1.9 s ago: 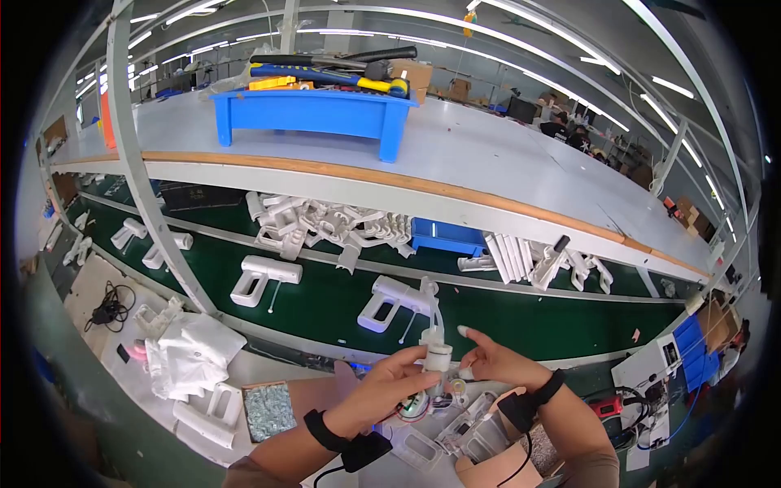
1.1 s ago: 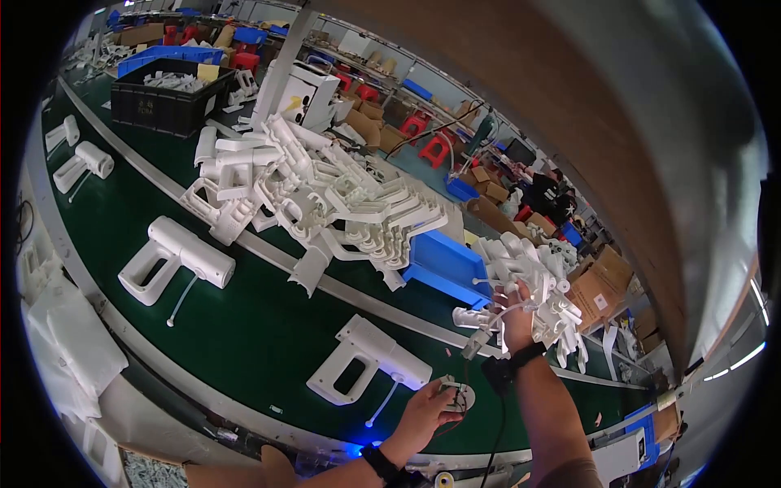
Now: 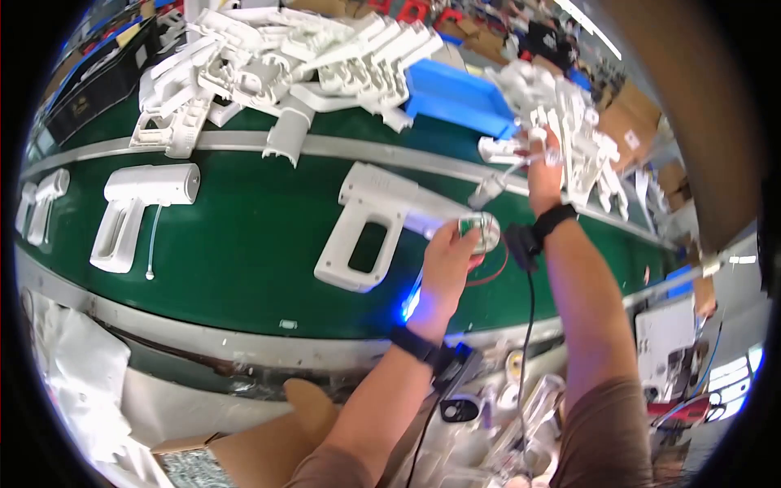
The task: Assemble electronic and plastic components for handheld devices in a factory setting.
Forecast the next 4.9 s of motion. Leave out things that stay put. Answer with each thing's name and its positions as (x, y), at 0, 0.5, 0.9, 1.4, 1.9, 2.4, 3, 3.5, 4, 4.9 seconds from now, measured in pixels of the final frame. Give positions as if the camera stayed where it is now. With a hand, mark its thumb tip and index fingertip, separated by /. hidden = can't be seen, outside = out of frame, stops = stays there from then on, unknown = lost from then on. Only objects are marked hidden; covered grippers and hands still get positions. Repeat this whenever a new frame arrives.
pump assembly with control panel, wires and tubes: (486, 193) (502, 149) (491, 148) (488, 150) (486, 151) (485, 152) (485, 154) (501, 150) (510, 155) (532, 179)
left hand: (478, 231)/(480, 223) (489, 197)/(469, 172) (479, 205)/(471, 197) (480, 205)/(473, 199) (479, 205)/(472, 199) (480, 204)/(473, 199) (480, 204)/(474, 200) (480, 205)/(476, 200) (484, 205)/(480, 197) (494, 211)/(492, 209)
right hand: (533, 137)/(540, 125) (511, 96)/(518, 89) (490, 102)/(493, 97) (485, 104)/(490, 100) (484, 107)/(490, 101) (481, 107)/(488, 102) (480, 109)/(488, 102) (511, 94)/(518, 86) (524, 102)/(530, 99) (543, 127)/(533, 131)

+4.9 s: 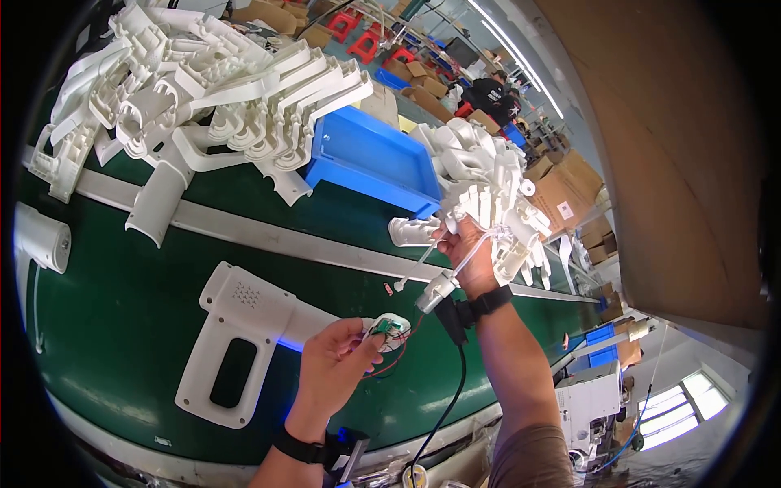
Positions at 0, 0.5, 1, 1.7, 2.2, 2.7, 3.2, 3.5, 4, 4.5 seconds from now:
pump assembly with control panel, wires and tubes: (436, 292) (430, 293) (427, 294) (428, 301) (419, 345) (516, 348) (486, 382) stops
pump assembly with control panel and LED ring nozzle: hidden hidden hidden hidden outside outside outside outside (405, 419) (383, 380)
left hand: (379, 339)/(378, 330) (371, 329)/(370, 322) (367, 327)/(368, 320) (371, 329)/(369, 319) (388, 346)/(384, 327) (247, 329)/(308, 290) (208, 337)/(269, 282) (224, 333)/(285, 288) (399, 394)/(409, 344) (375, 346)/(370, 329)
right hand: (461, 213)/(447, 214) (459, 214)/(440, 212) (456, 216)/(437, 213) (460, 221)/(440, 219) (420, 341)/(401, 314) (527, 327)/(520, 322) (473, 397)/(470, 374) outside (424, 354)/(400, 353) (418, 349)/(400, 341)

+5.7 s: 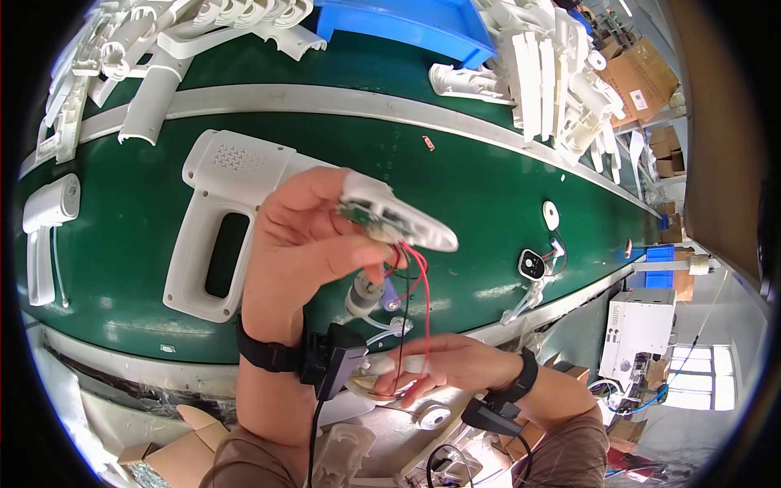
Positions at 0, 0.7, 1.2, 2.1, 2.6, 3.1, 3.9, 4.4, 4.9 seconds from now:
pump assembly with control panel and LED ring nozzle: (365, 293) (367, 342) (356, 336) (454, 122) (379, 74) stops
left hand: (369, 253)/(363, 181) (397, 334)/(406, 274) (343, 328)/(310, 254) (387, 208)/(369, 175) (360, 189)/(337, 164) (357, 187)/(337, 165) (344, 179)/(327, 162) stops
right hand: (419, 373)/(380, 367) (362, 371)/(357, 361) (349, 303)/(353, 280) (529, 66)/(516, 41) (433, 22)/(439, 9) (432, 21)/(435, 13) (444, 29)/(458, 13) (442, 20)/(451, 6) (437, 22)/(445, 7)

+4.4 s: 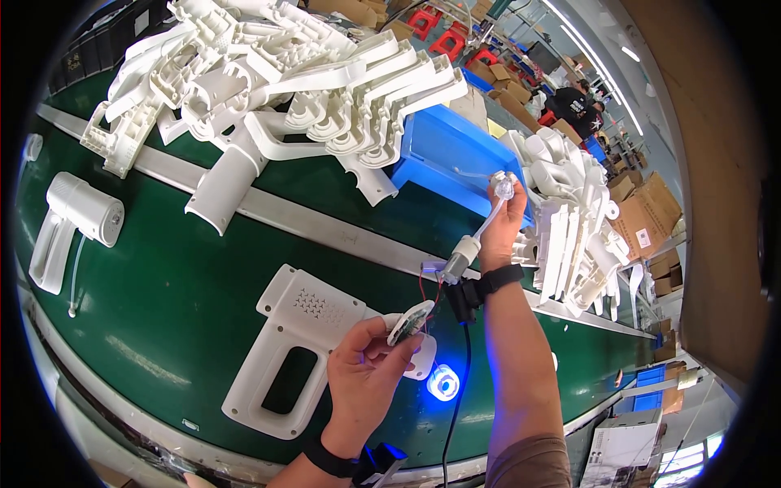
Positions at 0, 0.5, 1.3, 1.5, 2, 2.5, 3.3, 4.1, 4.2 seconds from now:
pump assembly with control panel and LED ring nozzle: (460, 259) (458, 258) (449, 267) (447, 270) (446, 269) (446, 269) (432, 277) stops
right hand: (501, 190)/(510, 176) (496, 190)/(504, 175) (492, 198)/(503, 180) (490, 201)/(499, 183) (490, 202)/(499, 183) (488, 200)/(498, 183) (473, 210)/(487, 190) (467, 218)/(484, 194) (468, 217)/(485, 194)

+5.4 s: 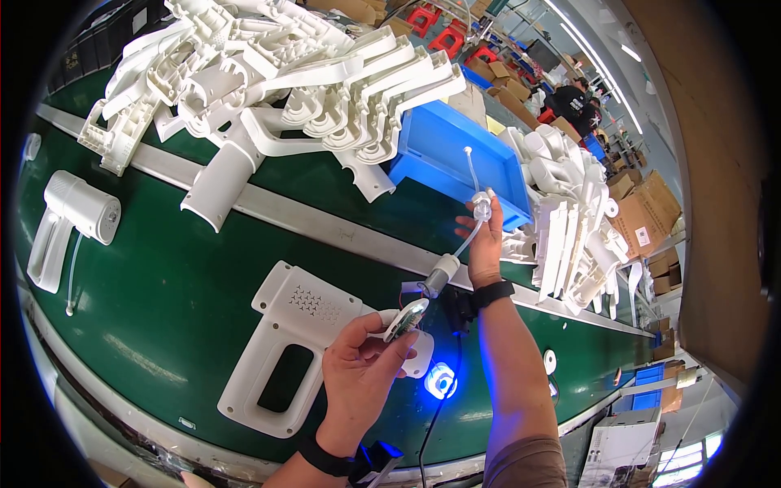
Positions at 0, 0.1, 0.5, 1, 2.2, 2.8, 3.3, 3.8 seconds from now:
pump assembly with control panel and LED ring nozzle: (441, 274) (442, 274) (446, 286) (455, 325) (402, 284) (444, 256) (433, 243) (433, 249)
left hand: (411, 339)/(399, 321) (412, 338)/(400, 321) (415, 336)/(401, 313) (424, 332)/(416, 309) (421, 333)/(410, 312) (420, 334)/(407, 314) (411, 331)/(400, 313) (406, 331)/(395, 315)
right hand: (482, 212)/(489, 193) (483, 212)/(489, 194) (503, 225)/(524, 196) (532, 303)/(559, 254) (434, 239)/(414, 207) (491, 186)/(488, 169) (472, 179)/(468, 163) (469, 184)/(467, 168)

